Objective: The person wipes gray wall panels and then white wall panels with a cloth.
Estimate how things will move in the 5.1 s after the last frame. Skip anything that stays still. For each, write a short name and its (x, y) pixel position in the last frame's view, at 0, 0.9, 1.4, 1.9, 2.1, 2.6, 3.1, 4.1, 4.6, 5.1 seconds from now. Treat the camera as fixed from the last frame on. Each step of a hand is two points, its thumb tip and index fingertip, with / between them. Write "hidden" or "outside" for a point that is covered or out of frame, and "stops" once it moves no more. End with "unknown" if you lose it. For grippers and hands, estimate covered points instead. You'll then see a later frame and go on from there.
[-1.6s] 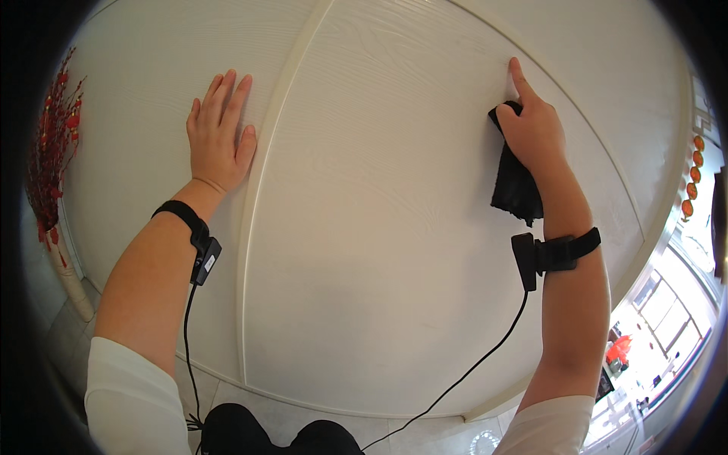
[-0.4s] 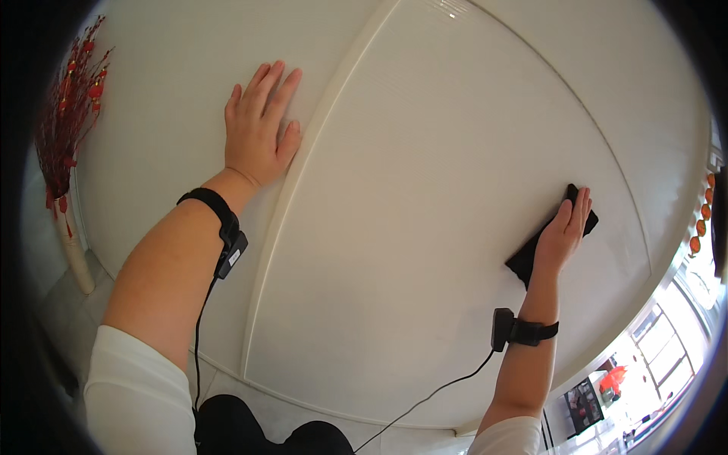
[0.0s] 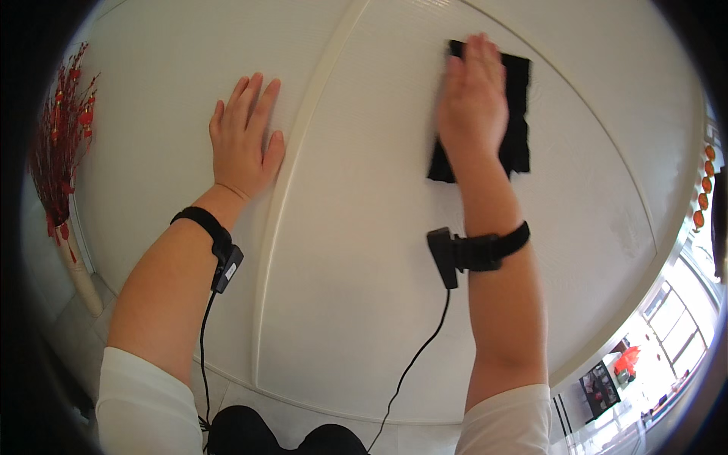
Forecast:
black cleaning cloth: (482, 111) (512, 176) (479, 185) (515, 170) (478, 139) (377, 172) (546, 206) (576, 232) (437, 179) (590, 262)
left hand: (271, 128)/(277, 80) (274, 128)/(279, 80) (271, 128)/(276, 80) (274, 127)/(277, 79) (274, 129)/(278, 81) (276, 128)/(279, 79) (285, 126)/(288, 77) (281, 124)/(286, 77) (267, 126)/(277, 79) (275, 116)/(286, 72)
right hand: (458, 61)/(476, 40) (534, 139)/(536, 109) (471, 151)/(458, 134) (527, 129)/(533, 103) (461, 111)/(477, 76) (338, 170)/(322, 131) (533, 171)/(552, 143) (583, 196)/(603, 185) (398, 170)/(395, 124) (600, 239)/(617, 227)

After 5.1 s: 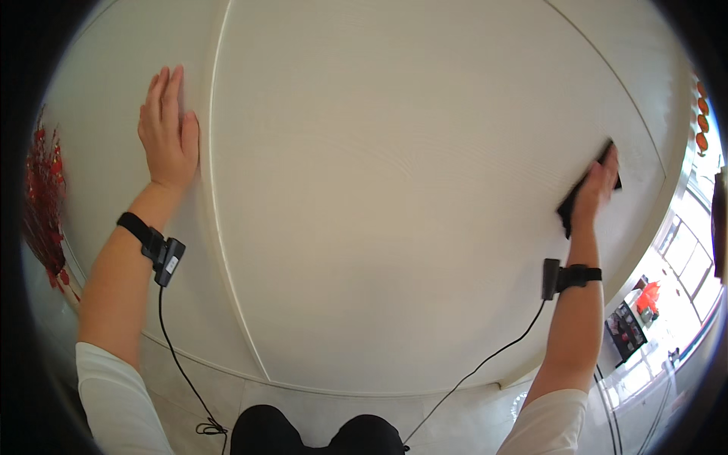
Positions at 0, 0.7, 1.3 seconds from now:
black cleaning cloth: (587, 189) (335, 201) (567, 242)
left hand: (188, 108)/(183, 67) (181, 103)/(182, 66) (171, 99)/(175, 63)
right hand: (593, 160)/(610, 144) (295, 204)/(282, 159) (570, 227)/(591, 209)

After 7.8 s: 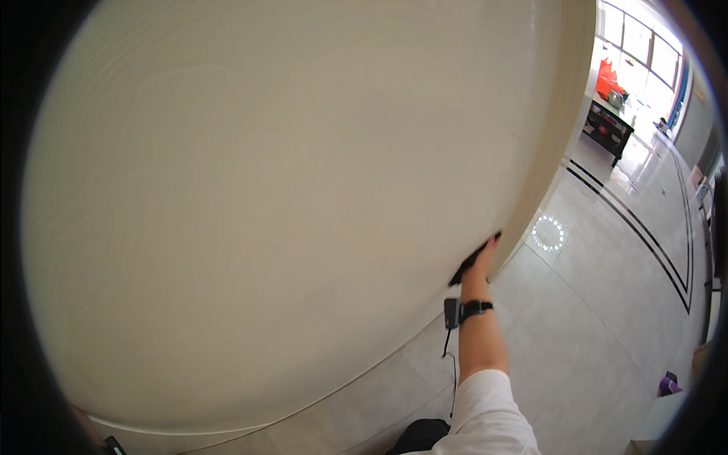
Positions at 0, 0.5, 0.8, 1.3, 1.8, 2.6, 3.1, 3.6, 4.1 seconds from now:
black cleaning cloth: (473, 259) (269, 316) (467, 232) (213, 252) (396, 136) (119, 333) hidden (77, 360) (84, 383)
right hand: (488, 235)/(496, 228) (249, 348)/(202, 337) (482, 208)/(498, 187) (189, 257)/(144, 188) (381, 53)/(440, 6) (103, 323)/(74, 266) unknown

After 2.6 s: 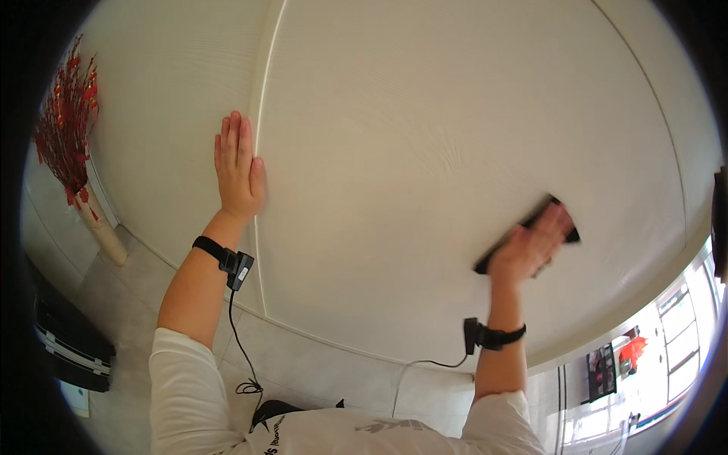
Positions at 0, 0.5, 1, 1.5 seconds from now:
black cleaning cloth: (528, 237) (435, 110) (424, 156) (348, 143)
left hand: (256, 154)/(245, 116) (270, 153)/(268, 113) (268, 182)/(272, 148) (270, 172)/(271, 137)
right hand: (522, 220)/(553, 202) (391, 98)/(402, 47) (392, 164)/(369, 122) (321, 136)/(305, 104)

